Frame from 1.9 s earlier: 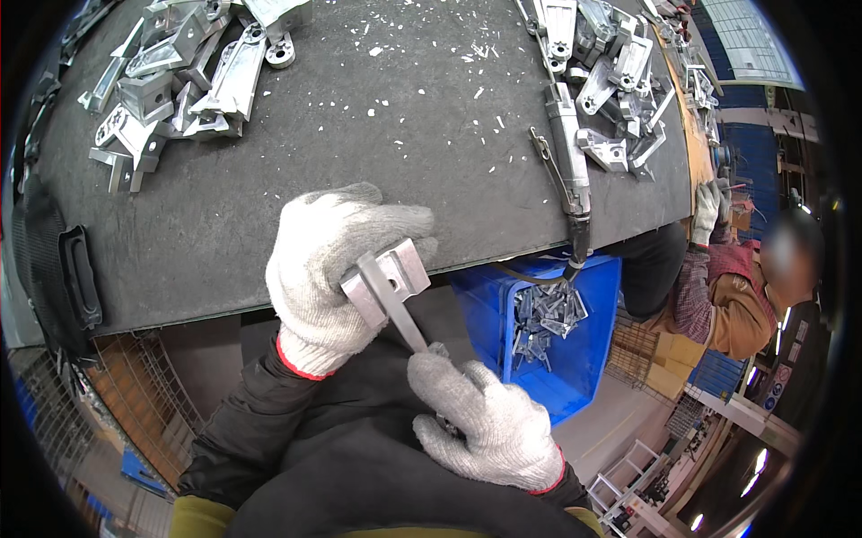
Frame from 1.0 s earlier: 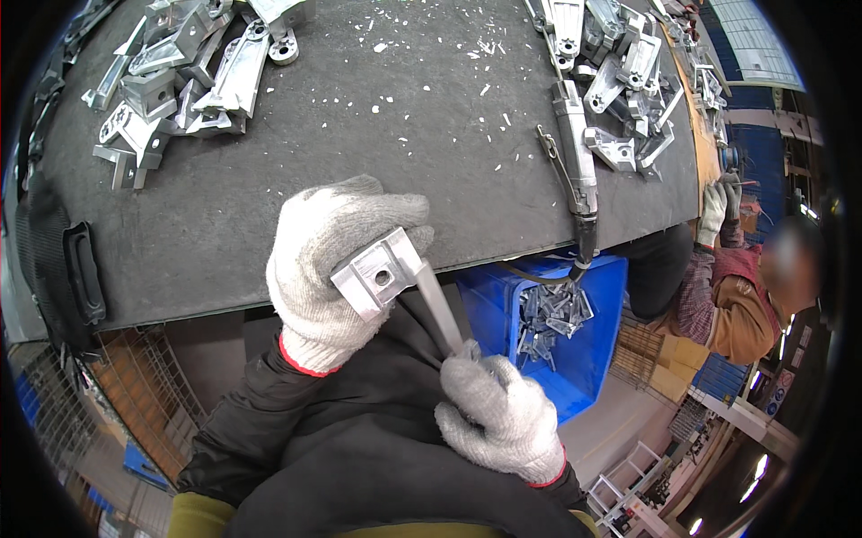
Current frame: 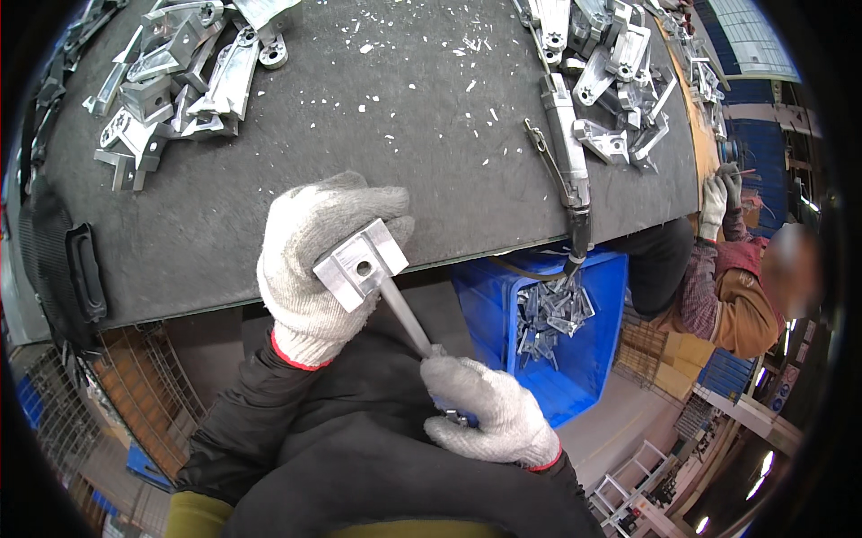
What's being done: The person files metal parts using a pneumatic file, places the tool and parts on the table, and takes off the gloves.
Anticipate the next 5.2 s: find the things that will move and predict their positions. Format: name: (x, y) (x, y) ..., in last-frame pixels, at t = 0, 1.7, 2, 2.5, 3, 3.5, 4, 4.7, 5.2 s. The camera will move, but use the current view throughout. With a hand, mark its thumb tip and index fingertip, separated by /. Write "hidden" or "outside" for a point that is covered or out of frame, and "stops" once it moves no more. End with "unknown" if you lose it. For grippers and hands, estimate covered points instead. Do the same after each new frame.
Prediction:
silver cast metal bracket: (361, 265) (406, 246) (401, 255) (408, 258) (405, 258) (405, 258) (382, 266) (365, 261) (324, 237)
blue pneumatic file: (446, 375) (482, 347) (487, 339) (491, 340) (491, 345) (488, 350) (456, 353) (436, 355) (429, 335)
left hand: (399, 252)/(389, 204) (409, 233)/(404, 197) (400, 240)/(403, 204) (403, 245)/(404, 204) (393, 240)/(409, 203) (401, 246)/(405, 205) (403, 248)/(399, 207) (401, 241)/(399, 206) (377, 234)/(356, 197)
right hand: (430, 428)/(407, 370) (449, 367)/(424, 334) (448, 367)/(425, 330) (458, 368)/(418, 321) (457, 375)/(416, 330) (453, 379)/(423, 332) (422, 409)/(405, 351) (421, 406)/(398, 355) (416, 391)/(427, 274)

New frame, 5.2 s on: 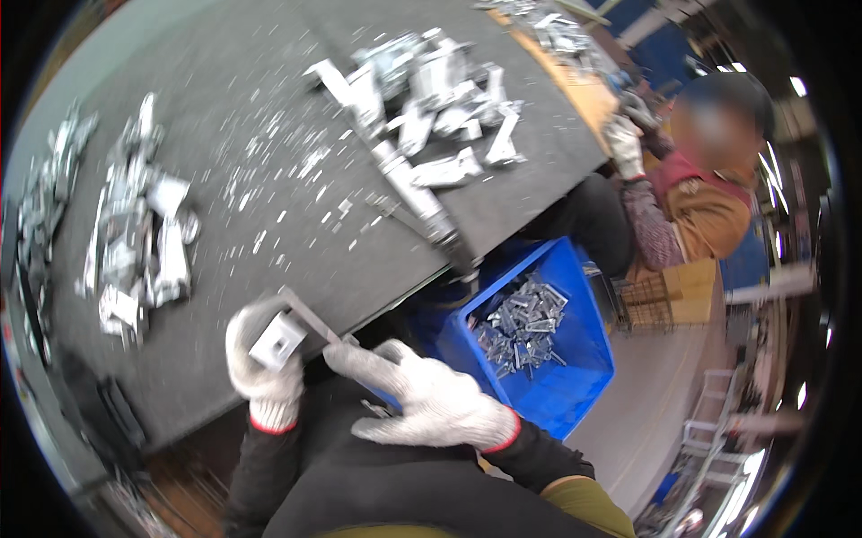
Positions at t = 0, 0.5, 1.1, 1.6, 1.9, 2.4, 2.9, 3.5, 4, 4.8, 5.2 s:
silver cast metal bracket: (277, 342) (326, 102) (331, 83) stops
blue pneumatic file: (377, 386) (315, 240) (389, 219) (388, 239) stops
white knit glove with red cuff: hidden hidden hidden hidden (382, 453) (299, 492) (366, 490) (355, 480) (348, 476) (340, 476) (341, 473)
left hand: (301, 327)/(275, 308) (320, 87)/(368, 49) (417, 35)/(391, 28) (259, 142)/(210, 112) unknown
right hand: (365, 427)/(331, 343) (335, 249)/(312, 207) (400, 200)/(404, 159) (351, 442)/(277, 392) (459, 499)/(420, 488) outside outside outside outside (432, 395)/(418, 396) (446, 346)/(436, 344)

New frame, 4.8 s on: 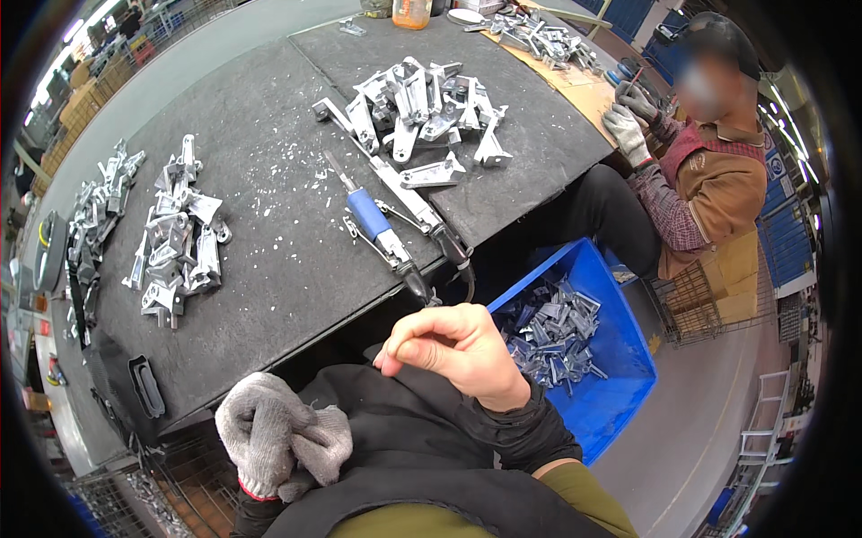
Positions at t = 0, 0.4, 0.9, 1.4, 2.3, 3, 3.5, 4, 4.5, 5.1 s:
white knit glove with red cuff: (321, 443) (311, 427) (298, 395) (302, 395) stops
left hand: (289, 412)/(296, 423) (289, 382)/(277, 386) (262, 318)/(269, 333) (275, 325)/(278, 338) (296, 323)/(290, 334) stops
right hand: (397, 351)/(386, 354) (415, 309)/(407, 309) outside outside outside outside outside/(419, 517) (419, 273)/(402, 277) outside outside/(532, 520)

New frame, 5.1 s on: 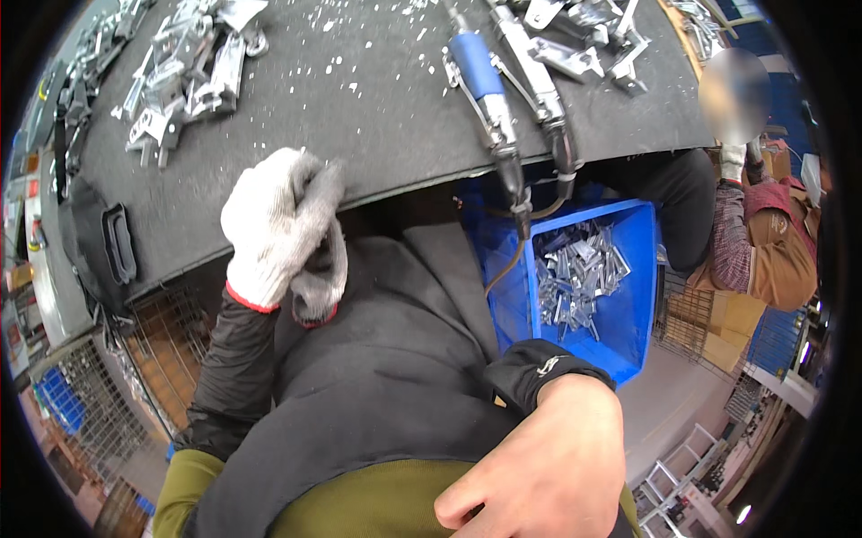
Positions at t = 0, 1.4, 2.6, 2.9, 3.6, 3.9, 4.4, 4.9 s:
right hand: outside/(565, 522) (488, 490)/(525, 422) (529, 529)/(523, 503) (524, 526)/(522, 502) (494, 507)/(490, 515) (475, 512)/(486, 505) (520, 529)/(545, 514) (622, 485)/(563, 474)

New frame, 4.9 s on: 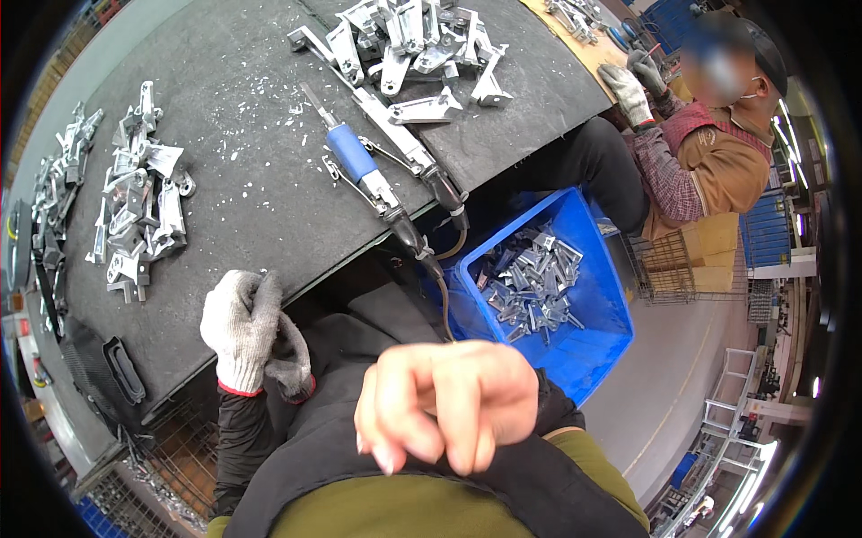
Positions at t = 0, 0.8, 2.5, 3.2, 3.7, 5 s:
right hand: (500, 469)/(462, 467) (217, 427)/(226, 413) outside outside outside outside

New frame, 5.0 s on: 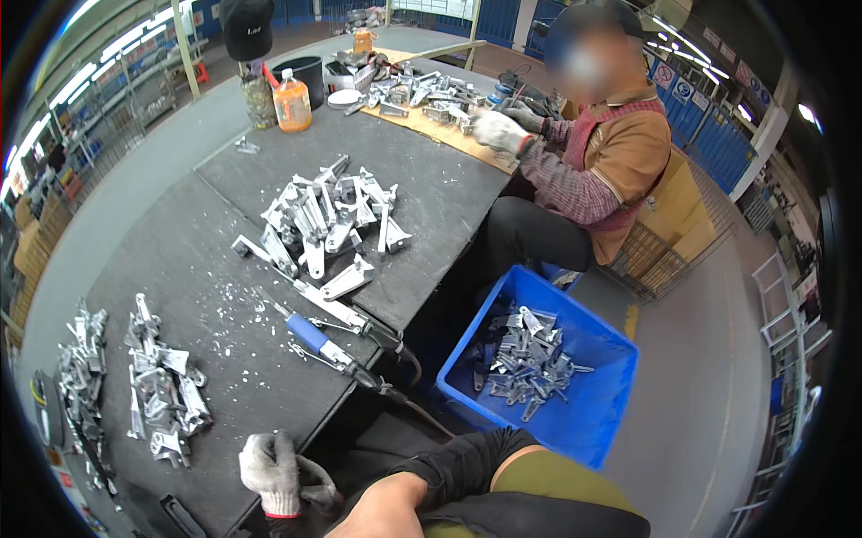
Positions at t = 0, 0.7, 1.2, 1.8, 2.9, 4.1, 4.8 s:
white knit glove with red cuff: (319, 487) (316, 481) hidden hidden (323, 447) (519, 286) (344, 401)
left hand: (281, 435)/(275, 445) (288, 433)/(283, 444) (350, 420)/(355, 433) (306, 430)/(299, 440) (273, 421)/(276, 437) (403, 352)/(408, 356) (353, 440)/(348, 409)
right hand: outside outside outside/(240, 528) outside/(203, 513) (329, 438)/(322, 434) (498, 307)/(506, 290) (386, 437)/(361, 432)

